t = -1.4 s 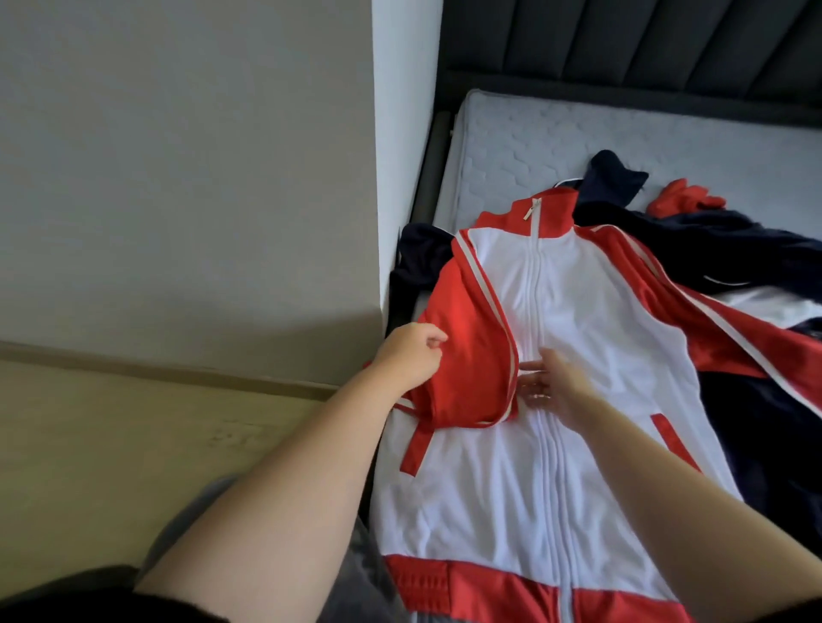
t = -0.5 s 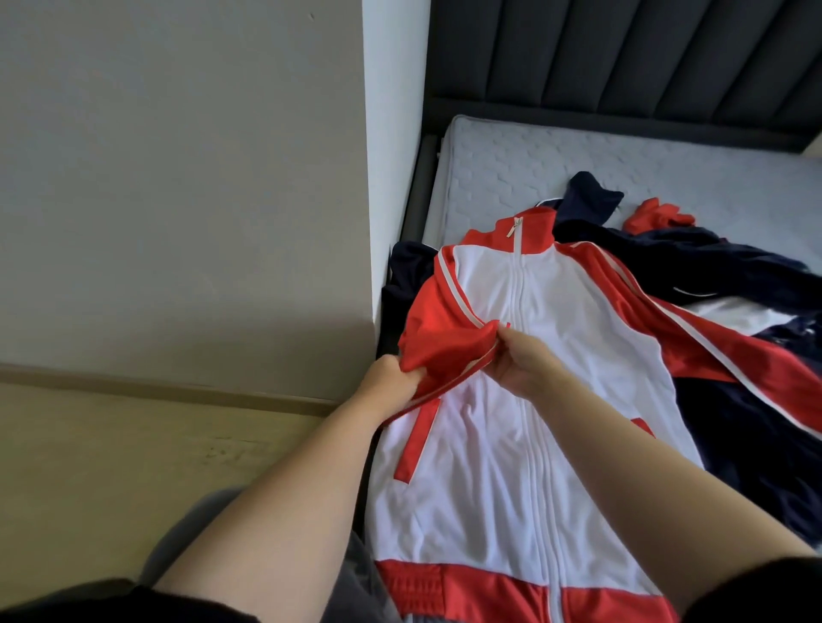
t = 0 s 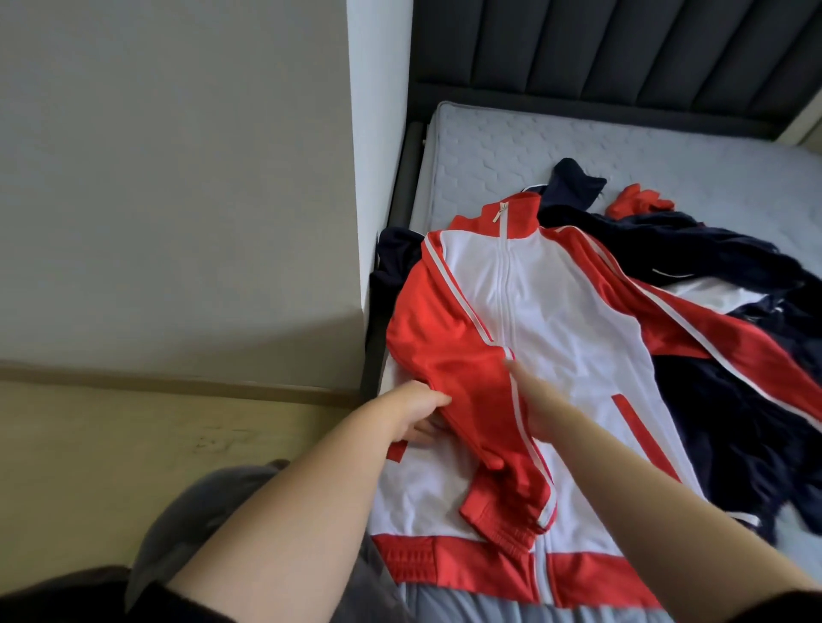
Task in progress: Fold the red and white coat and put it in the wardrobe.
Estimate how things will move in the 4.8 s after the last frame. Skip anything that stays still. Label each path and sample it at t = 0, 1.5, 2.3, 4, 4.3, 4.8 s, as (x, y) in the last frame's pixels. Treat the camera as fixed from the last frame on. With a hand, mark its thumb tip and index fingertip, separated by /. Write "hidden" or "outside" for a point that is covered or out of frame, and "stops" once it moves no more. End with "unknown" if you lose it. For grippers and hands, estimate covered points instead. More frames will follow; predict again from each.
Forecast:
red and white zip-up coat: (520, 385) (526, 391) (516, 371) (507, 367) (507, 379) (520, 381)
left hand: (450, 399)/(450, 404) (457, 416)/(459, 418) (391, 327)/(432, 334) (385, 310)/(396, 320) (397, 325)/(395, 318) (447, 371)/(445, 370)
right hand: (495, 362)/(483, 381) (607, 416)/(624, 404) (478, 347)/(501, 327) (478, 251)/(479, 271) (478, 311)/(483, 330) (538, 361)/(550, 384)

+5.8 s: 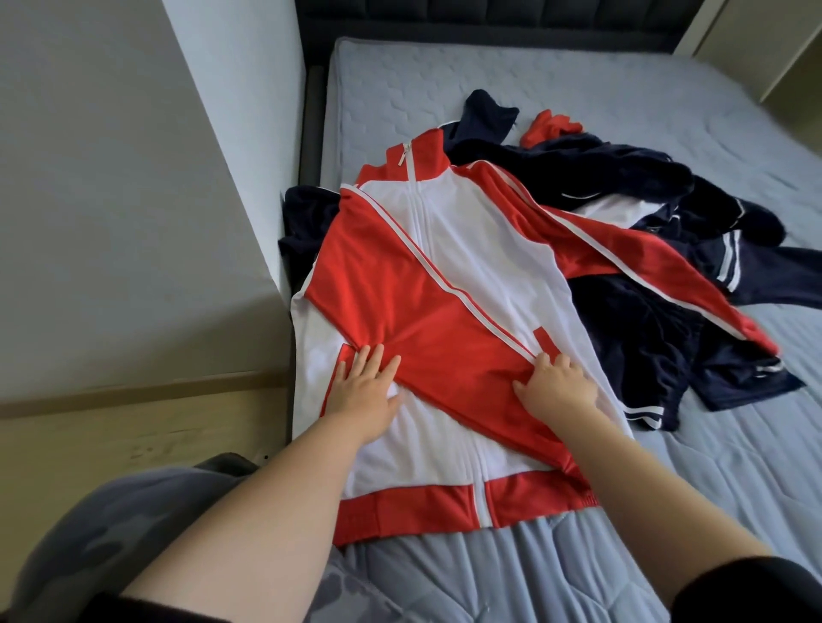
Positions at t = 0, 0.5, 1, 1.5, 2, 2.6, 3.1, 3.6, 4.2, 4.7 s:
left hand: (400, 388)/(396, 349) (386, 416)/(393, 376) (364, 365)/(371, 380) (391, 433)/(382, 429) (357, 444)/(338, 436) (379, 389)/(386, 339) (409, 361)/(405, 326) (413, 337)/(414, 294) (413, 337)/(409, 296) (406, 337)/(410, 303)
right hand: (516, 377)/(547, 356) (545, 406)/(556, 396) (413, 341)/(416, 351) (450, 373)/(452, 390) (430, 398)/(438, 402) (419, 393)/(435, 387) (461, 356)/(463, 340) (545, 262)/(552, 245) (579, 239)/(574, 241) (528, 313)/(516, 295)

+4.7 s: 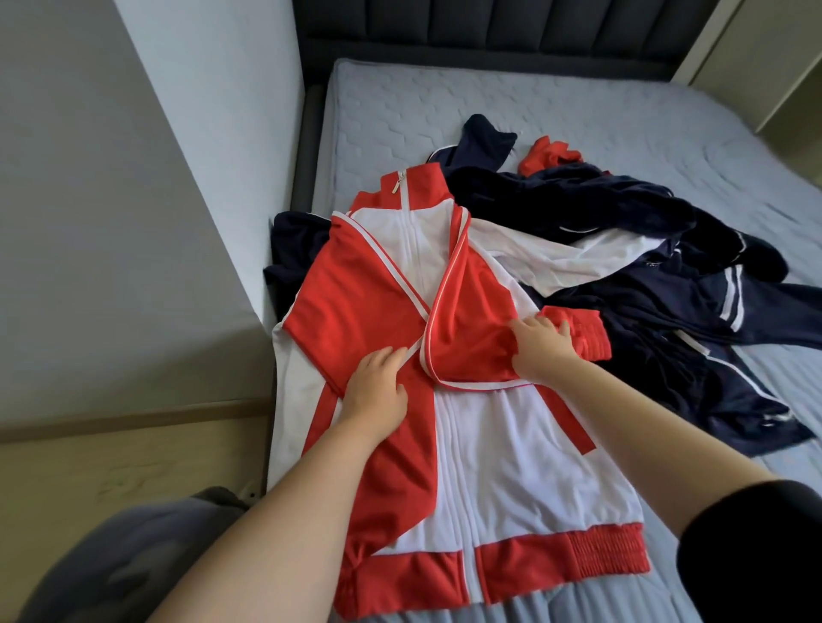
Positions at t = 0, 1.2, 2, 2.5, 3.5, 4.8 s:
red and white zip-up coat: (437, 379) (430, 383) (424, 367) (439, 348) (428, 379) (438, 385)
left hand: (395, 379)/(399, 341) (389, 362)/(395, 369) (443, 301)/(434, 287) (487, 222)/(479, 232) (417, 367)/(402, 336) (381, 430)/(383, 442)
right hand: (524, 355)/(512, 334) (532, 280)/(529, 276) (523, 296)/(524, 304) (526, 295)/(525, 301) (513, 331)/(522, 317) (459, 489)/(431, 431)

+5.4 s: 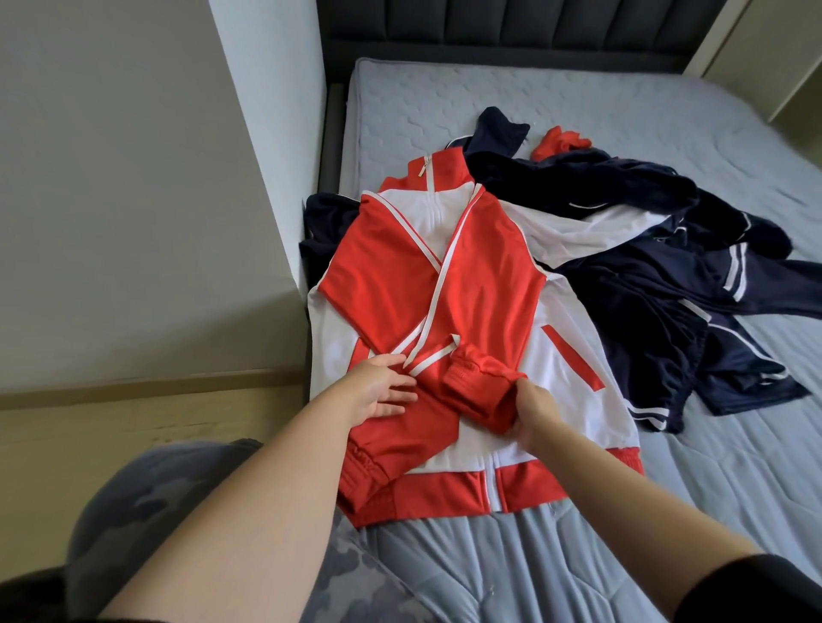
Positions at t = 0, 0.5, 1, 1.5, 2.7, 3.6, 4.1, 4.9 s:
left hand: (406, 380)/(406, 358) (418, 383)/(426, 360) (413, 382)/(430, 365) (424, 379)/(425, 349) (429, 391)/(421, 353) (416, 380)/(408, 341) (377, 392)/(370, 387) (394, 355)/(388, 317)
right hand: (514, 385)/(502, 384) (535, 380)/(535, 370) (471, 385)/(473, 352) (586, 386)/(588, 367) (487, 379)/(488, 344) (468, 367)/(462, 335) (457, 376)/(469, 384) (438, 358)/(437, 323)

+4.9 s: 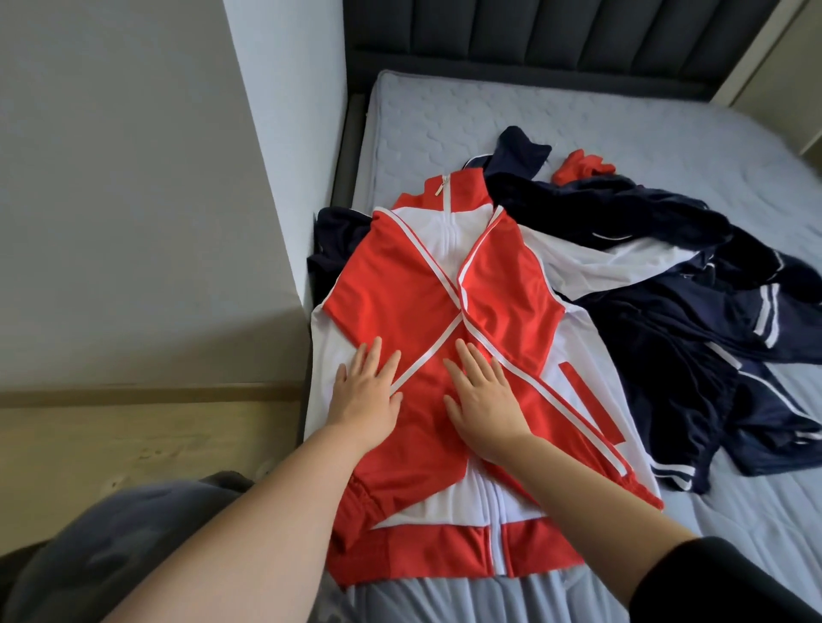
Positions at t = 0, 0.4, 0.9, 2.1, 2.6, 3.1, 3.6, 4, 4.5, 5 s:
red and white zip-up coat: (462, 366) (458, 358) (457, 320) (453, 281) (456, 314) (458, 355) stops
left hand: (398, 385)/(395, 344) (403, 313)/(401, 273) (400, 213)/(379, 199) (409, 203)/(400, 153) (392, 216)/(391, 216) (368, 270)/(364, 272) (364, 272)/(359, 270) (366, 265)/(366, 265) (372, 285)/(369, 286) (394, 281)/(385, 250)
right hand: (445, 393)/(446, 354) (453, 307)/(462, 273) (492, 203)/(508, 203) (495, 173)/(479, 158) (532, 204)/(515, 192) (539, 281)/(526, 287) (535, 253)/(529, 252) (539, 249)/(540, 251) (530, 284)/(542, 288) (503, 274)/(519, 254)

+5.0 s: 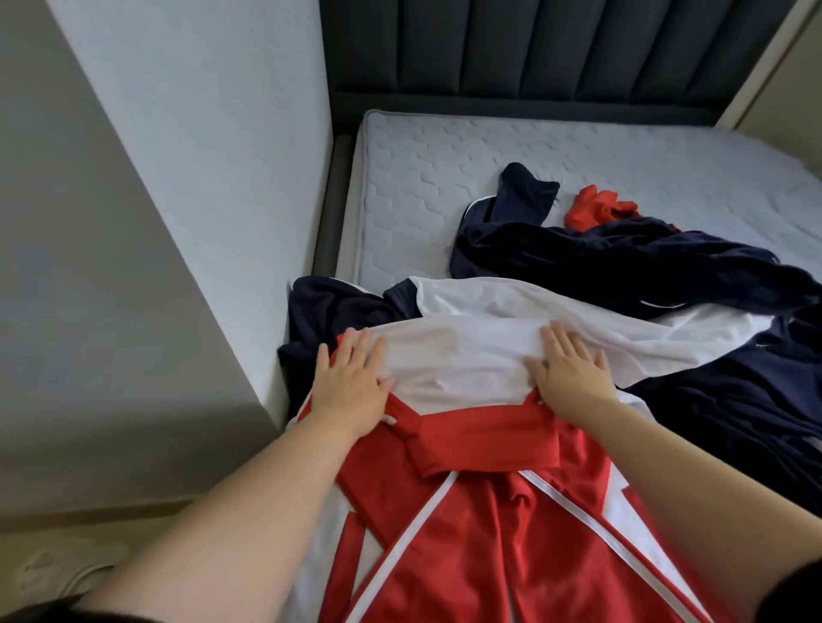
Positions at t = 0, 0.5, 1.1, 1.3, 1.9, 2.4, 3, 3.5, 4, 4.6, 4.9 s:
red and white zip-up coat: (478, 469) (478, 468) (507, 563) (509, 566) (501, 566) (504, 567) (497, 555) (500, 560) (492, 463) (511, 544) (513, 548)
left hand: (391, 371)/(378, 330) (366, 335)/(368, 333) (361, 435)/(378, 422) (360, 519)/(382, 504) (297, 446)/(272, 460) (313, 434)/(277, 398) (386, 479)/(362, 430) (436, 471)/(419, 388) (377, 372)/(388, 361) outside/(391, 620) (423, 528)/(421, 468)
right hand: (530, 355)/(546, 325) (535, 344)/(530, 334) (631, 417)/(621, 402) (643, 524)/(621, 510) (662, 433)/(651, 457) (640, 431)/(686, 413) (589, 455)/(600, 427) (537, 456)/(520, 394) (581, 365)/(578, 364) (602, 617)/(603, 548) (613, 536)/(600, 516)

